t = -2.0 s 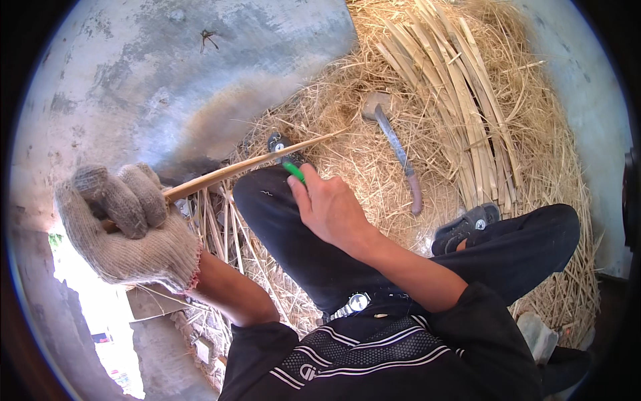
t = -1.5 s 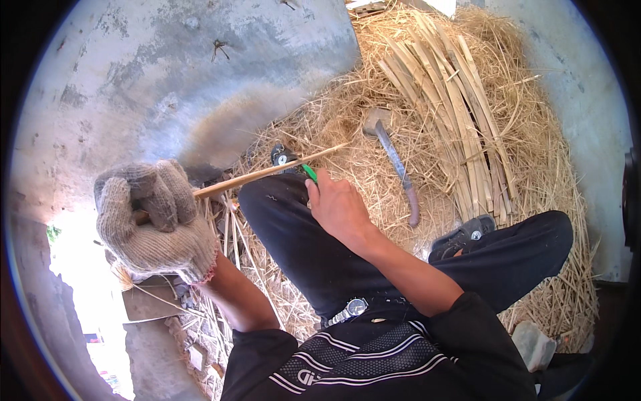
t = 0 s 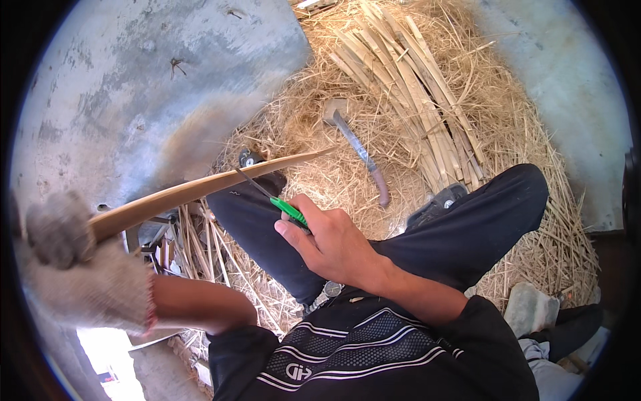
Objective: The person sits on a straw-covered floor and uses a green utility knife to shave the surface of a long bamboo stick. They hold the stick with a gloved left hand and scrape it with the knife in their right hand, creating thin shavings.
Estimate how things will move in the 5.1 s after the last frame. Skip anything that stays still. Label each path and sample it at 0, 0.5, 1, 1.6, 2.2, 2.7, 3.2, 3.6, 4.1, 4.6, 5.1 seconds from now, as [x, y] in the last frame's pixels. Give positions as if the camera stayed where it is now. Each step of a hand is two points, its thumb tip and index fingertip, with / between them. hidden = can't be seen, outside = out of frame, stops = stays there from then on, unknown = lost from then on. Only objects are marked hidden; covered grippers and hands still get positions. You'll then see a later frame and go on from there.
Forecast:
long bamboo stick: [220, 181] hidden hidden [214, 186] [214, 217] [219, 188] [222, 196] [233, 186] [226, 182] [225, 157] [223, 164]
green utility knife: [280, 205] [299, 197] [288, 201] [276, 185] [278, 191] [324, 178] [296, 186] [306, 179] [298, 170] [331, 157] [317, 167]
right hand: [281, 226]/[296, 218] [297, 221]/[302, 207] [288, 222]/[301, 216] [281, 200]/[295, 196] [282, 208]/[297, 205] [326, 190]/[334, 188] [305, 202]/[315, 199] [318, 188]/[323, 186] [306, 183]/[314, 179] [335, 167]/[341, 169] [321, 179]/[326, 175]

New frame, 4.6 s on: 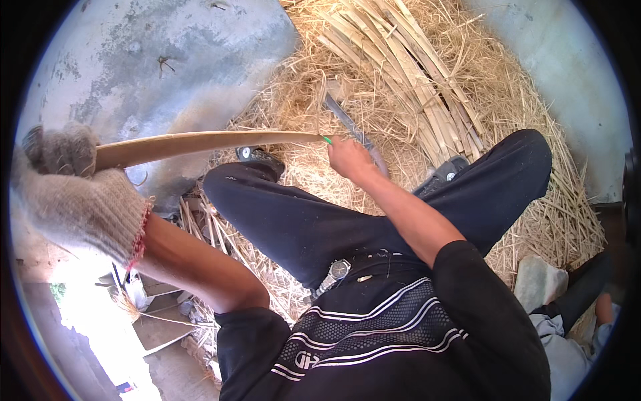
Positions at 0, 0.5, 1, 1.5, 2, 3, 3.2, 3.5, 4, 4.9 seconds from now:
long bamboo stick: [212, 139] [214, 152] [220, 145] [215, 173] [222, 170] [232, 166] [231, 161] [237, 154] [230, 160] [223, 151]
green utility knife: [327, 140] [312, 150] [392, 144] [262, 163] [310, 156] [310, 159] [318, 155] [324, 148] stops
right hand: [331, 150]/[337, 152] [317, 163]/[322, 158] [370, 130]/[368, 125] [280, 184]/[286, 171] [308, 180]/[315, 174] [313, 171]/[321, 165] [315, 167]/[322, 159] [325, 166]/[329, 159] [340, 149]/[339, 145] [335, 155]/[337, 147]

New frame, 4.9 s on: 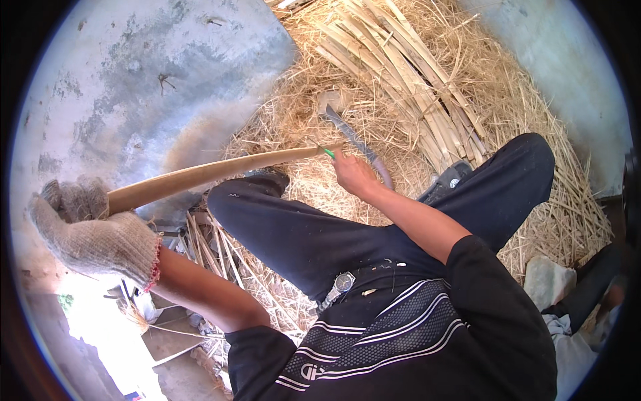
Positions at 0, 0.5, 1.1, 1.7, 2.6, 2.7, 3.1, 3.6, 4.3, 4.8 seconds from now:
long bamboo stick: [222, 168] [221, 174] [221, 172] [223, 172] [216, 168] [212, 175] [230, 187] [235, 174] [230, 182] [219, 173]
green utility knife: [329, 152] [346, 148] [333, 164] [321, 158] [282, 157] [257, 166] [262, 190] [294, 169] [303, 175] [229, 191]
left hand: [45, 201]/[59, 187] [39, 219]/[70, 247] [50, 208]/[68, 227] [52, 214]/[64, 211] [34, 197]/[66, 225] [34, 214]/[63, 220] [31, 233]/[55, 202] [43, 215]/[48, 188] [44, 223]/[41, 196] [40, 210]/[57, 179]
right hand: [337, 163]/[339, 155] [356, 156]/[355, 156] [339, 176]/[348, 176] [327, 169]/[334, 169] [293, 171]/[300, 173] [272, 191]/[281, 185] [278, 211]/[288, 199] [294, 195]/[304, 185] [301, 200]/[312, 193] [253, 217]/[266, 209]

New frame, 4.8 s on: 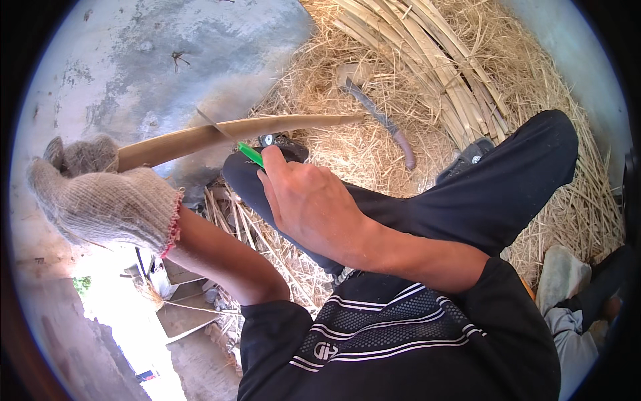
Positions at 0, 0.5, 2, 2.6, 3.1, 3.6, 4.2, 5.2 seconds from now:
long bamboo stick: [235, 129] [231, 133] [249, 101] [244, 113] [236, 122] [235, 132] [232, 117] [217, 122]
green utility knife: [246, 150] [256, 143] [331, 124] [315, 131] [344, 124] [305, 126] [366, 127] [379, 129]
left hand: [47, 170]/[67, 142] [41, 157]/[66, 142] unknown
right hand: [271, 177]/[284, 170] [282, 171]/[293, 160] [326, 149]/[336, 141] [325, 148]/[334, 142] [347, 133]/[352, 131] [312, 144]/[323, 140] [369, 135]/[375, 133] [385, 134]/[387, 135]

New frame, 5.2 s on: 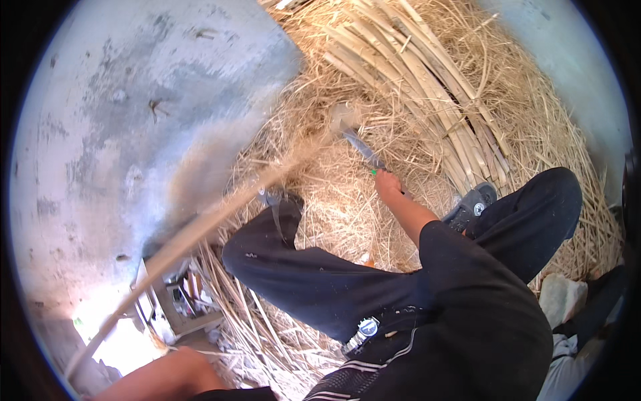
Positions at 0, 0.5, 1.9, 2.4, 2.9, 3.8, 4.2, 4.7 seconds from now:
long bamboo stick: [205, 223] hidden [269, 335] [252, 330] [242, 346] [286, 300] [291, 336] [293, 342]
green utility knife: [374, 171] [405, 104] [333, 272] [281, 315] [286, 307] [289, 308] [283, 308] [292, 315]
right hand: [380, 178]/[381, 178] [405, 125]/[405, 127] [344, 305]/[350, 286] [304, 339]/[309, 318] [311, 344]/[316, 322] [316, 333]/[325, 316] [310, 333]/[322, 319] [317, 340]/[334, 321]

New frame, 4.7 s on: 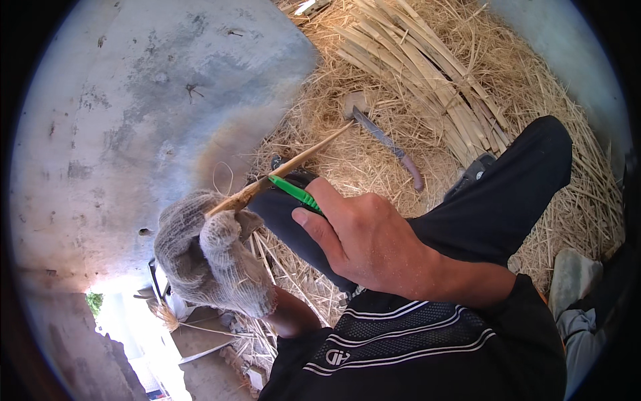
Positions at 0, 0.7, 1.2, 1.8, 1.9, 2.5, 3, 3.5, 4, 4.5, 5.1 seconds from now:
green utility knife: [289, 188] [328, 171] [290, 194] [296, 182] [303, 172] [314, 161] [309, 162] [299, 181] [318, 169] [285, 192] [289, 192]
left hand: [198, 219]/[194, 210] [181, 230]/[180, 213] [184, 221]/[191, 216] [181, 213]/[190, 215] [175, 213]/[184, 216] [174, 218]/[185, 219] [174, 213]/[185, 210] [180, 218]/[177, 206] [179, 226]/[177, 207] [208, 235]/[185, 214] [215, 217]/[184, 197]
right hand: [308, 214]/[325, 205] [328, 200]/[343, 194] [315, 206]/[328, 196] [316, 197]/[328, 191] [314, 195]/[326, 188] [315, 185]/[329, 181] [318, 182]/[332, 181] [318, 187]/[334, 188] [318, 182]/[334, 184] [301, 212]/[318, 204] [310, 196]/[330, 190]

